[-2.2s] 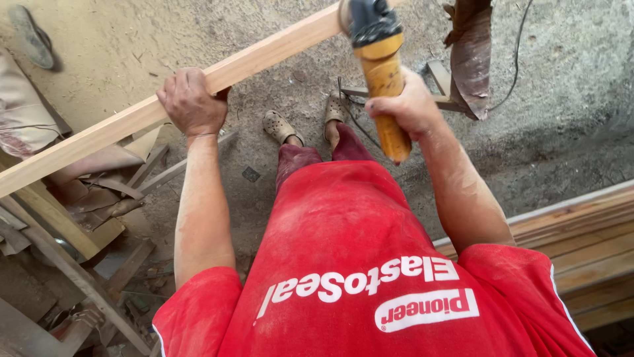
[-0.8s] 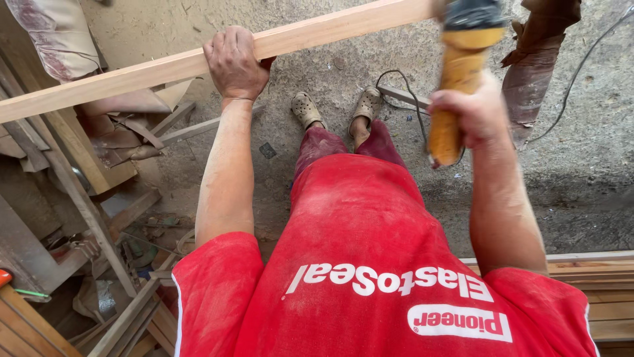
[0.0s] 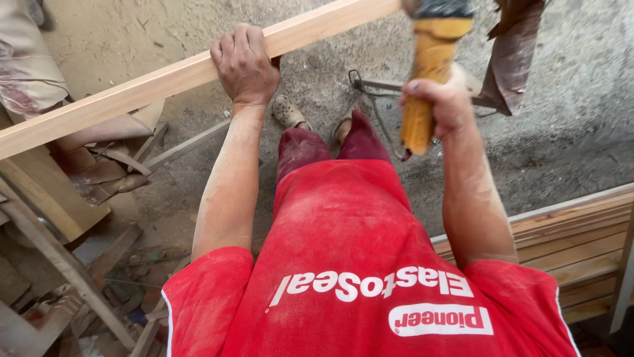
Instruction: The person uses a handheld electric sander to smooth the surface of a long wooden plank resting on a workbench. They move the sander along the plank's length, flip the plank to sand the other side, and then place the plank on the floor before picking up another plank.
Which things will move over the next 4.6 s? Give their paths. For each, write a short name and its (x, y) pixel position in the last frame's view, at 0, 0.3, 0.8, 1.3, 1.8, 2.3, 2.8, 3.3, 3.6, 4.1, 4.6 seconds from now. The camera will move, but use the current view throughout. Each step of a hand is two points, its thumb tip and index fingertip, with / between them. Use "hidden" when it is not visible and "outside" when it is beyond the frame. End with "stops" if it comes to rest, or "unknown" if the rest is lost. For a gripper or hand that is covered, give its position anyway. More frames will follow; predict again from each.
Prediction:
yellow and black electric sander: (432, 61) (370, 81) (572, 18) outside (559, 148) (475, 102) (578, 76) (532, 79) (631, 60) (564, 70) outside
long pale wooden plank: (272, 41) (279, 38) (335, 11) (327, 22) (382, 19) (376, 55) (394, 46) (398, 43) (405, 42) (411, 37) (417, 38)
left hand: (251, 45)/(253, 34) (261, 39)/(252, 38) (274, 46)/(246, 42) (400, 30)/outside (365, 26)/(377, 9) (355, 69)/(340, 48) (352, 67)/(331, 54) (352, 67)/(328, 55) (351, 68)/(328, 58) (348, 69)/(327, 59) (355, 69)/(333, 58)
right hand: (412, 84)/(414, 65) (365, 117)/(366, 91) (554, 42)/(550, 24) (624, 89)/(608, 70) (537, 168)/(536, 143) (469, 138)/(466, 109) (559, 99)/(554, 80) (525, 110)/(521, 86) (612, 77)/(604, 59) (552, 103)/(545, 77) outside

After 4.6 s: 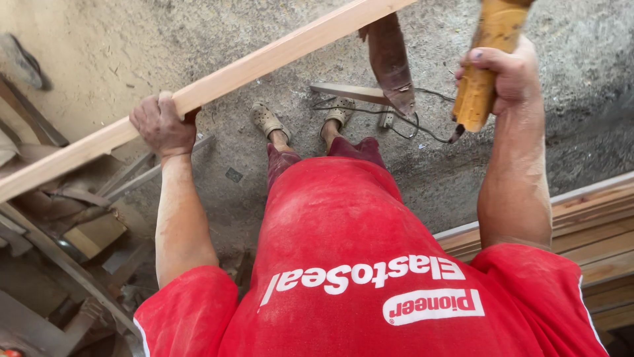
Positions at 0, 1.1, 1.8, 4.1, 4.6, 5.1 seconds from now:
yellow and black electric sander: (492, 45) (156, 169) (228, 149) (166, 164) (198, 155) (267, 124)
long pale wooden plank: (263, 61) hidden (169, 107) hidden hidden (188, 99)
right hand: (478, 52)/(480, 33) (163, 197)/(165, 175) (222, 175)/(230, 156) (173, 193)/(175, 169) (200, 182)/(204, 160) (259, 149)/(266, 130)

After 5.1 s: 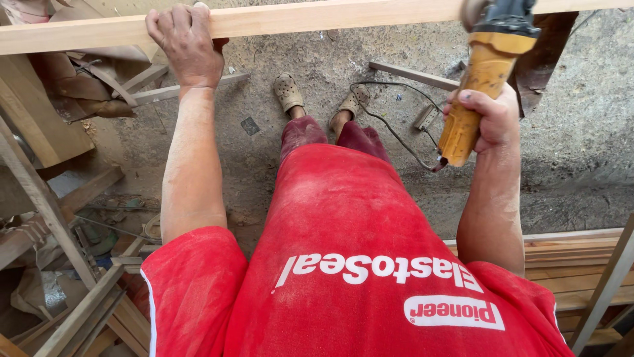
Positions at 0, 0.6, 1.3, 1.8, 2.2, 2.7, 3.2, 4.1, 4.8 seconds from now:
yellow and black electric sander: (486, 71) (424, 78) (295, 88) (138, 92) (240, 88) (173, 92) (335, 86) (9, 98) (39, 96)
long pale wooden plank: (337, 15) (333, 15) (230, 24) (241, 19) (221, 24) (259, 27) (305, 16) (150, 27) (114, 26)
left hand: (194, 39)/(204, 17) (211, 38)/(198, 21) (208, 48)/(195, 14) (56, 42)/(50, 27) (42, 32)/(30, 17) (37, 41)/(36, 23) (42, 39)/(28, 33) outside outside
right hand: (463, 95)/(464, 78) (407, 109)/(412, 84) (285, 119)/(291, 99) (137, 127)/(145, 101) (223, 112)/(239, 94) (166, 127)/(176, 102) (315, 107)/(323, 93) (14, 135)/(23, 112) (29, 124)/(54, 106)

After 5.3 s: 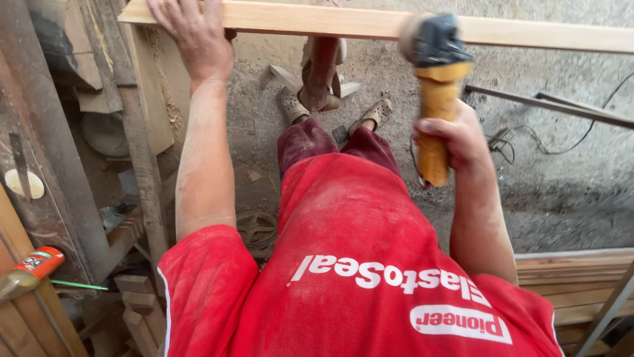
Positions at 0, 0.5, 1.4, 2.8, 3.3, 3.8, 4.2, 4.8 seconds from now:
yellow and black electric sander: (438, 95) (361, 81) (216, 48) (287, 62) (210, 56) (302, 74) (422, 85) (550, 118)
long pale wooden plank: (485, 32) (431, 30) (404, 32) hidden hidden hidden (470, 31) (495, 34)
left hand: (191, 16)/outside (134, 16)/(135, 15) (128, 31)/(155, 12) unknown
right hand: (425, 122)/(425, 105) (355, 116)/(355, 102) (224, 89)/(224, 69) (284, 101)/(286, 79) (214, 94)/(220, 72) (297, 111)/(299, 88) (406, 111)/(409, 95) (528, 129)/(522, 114)

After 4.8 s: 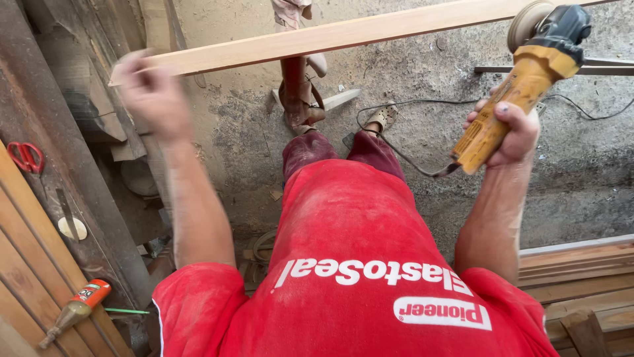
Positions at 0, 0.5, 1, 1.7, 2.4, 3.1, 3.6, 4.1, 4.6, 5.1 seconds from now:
yellow and black electric sander: (521, 85) (582, 56) (578, 154) (479, 220) (478, 215) (511, 204) (574, 199) (582, 171) (598, 165) (607, 163)
long pale wooden plank: (436, 17) outside outside (526, 27) (442, 52) (451, 49) (450, 44) (477, 31) (510, 32) (518, 49)
left hand: (172, 71)/(158, 64) (514, 161)/(528, 158) (399, 59)/outside (380, 83)/(419, 58) (386, 105)/(403, 77) (395, 91)/(418, 42) (409, 82)/(442, 19) (422, 67)/(453, 5) (412, 64)/(438, 16) (429, 95)/(439, 46)
right hand: (499, 102)/(495, 87) (555, 92)/(542, 63) (568, 158)/(552, 145) (496, 221)/(485, 209) (492, 215)/(479, 202) (526, 200)/(510, 190) (587, 192)/(567, 185) (597, 165)/(577, 157) (620, 157)/(597, 151) (629, 156)/(604, 148)

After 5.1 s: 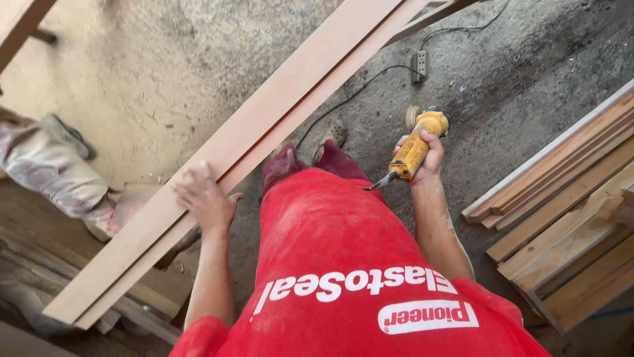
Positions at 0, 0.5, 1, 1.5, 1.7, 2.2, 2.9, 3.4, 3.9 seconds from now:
yellow and black electric sander: (417, 144) (461, 158) (448, 185) (449, 148) (455, 147) (468, 140) (296, 178) (87, 296) (53, 343)
long pale wooden plank: (309, 77) (319, 31) (314, 70) (324, 78) (326, 81) (310, 76) (239, 113) stops
left hand: (232, 191)/(204, 163) (266, 125)/(242, 90) (265, 119)/(236, 99) (263, 130)/(254, 111) (268, 136)/(262, 117) (262, 148)/(246, 120) (298, 258)/(292, 244) (172, 323)/(148, 322) (70, 294)/(44, 295)
right hand: (425, 131)/(410, 130) (472, 152)/(454, 149) (461, 175)/(446, 169) (463, 137)/(448, 130) (469, 137)/(451, 132) (478, 132)/(459, 125) (300, 202)/(289, 180) (107, 318)/(104, 293) outside/(73, 339)

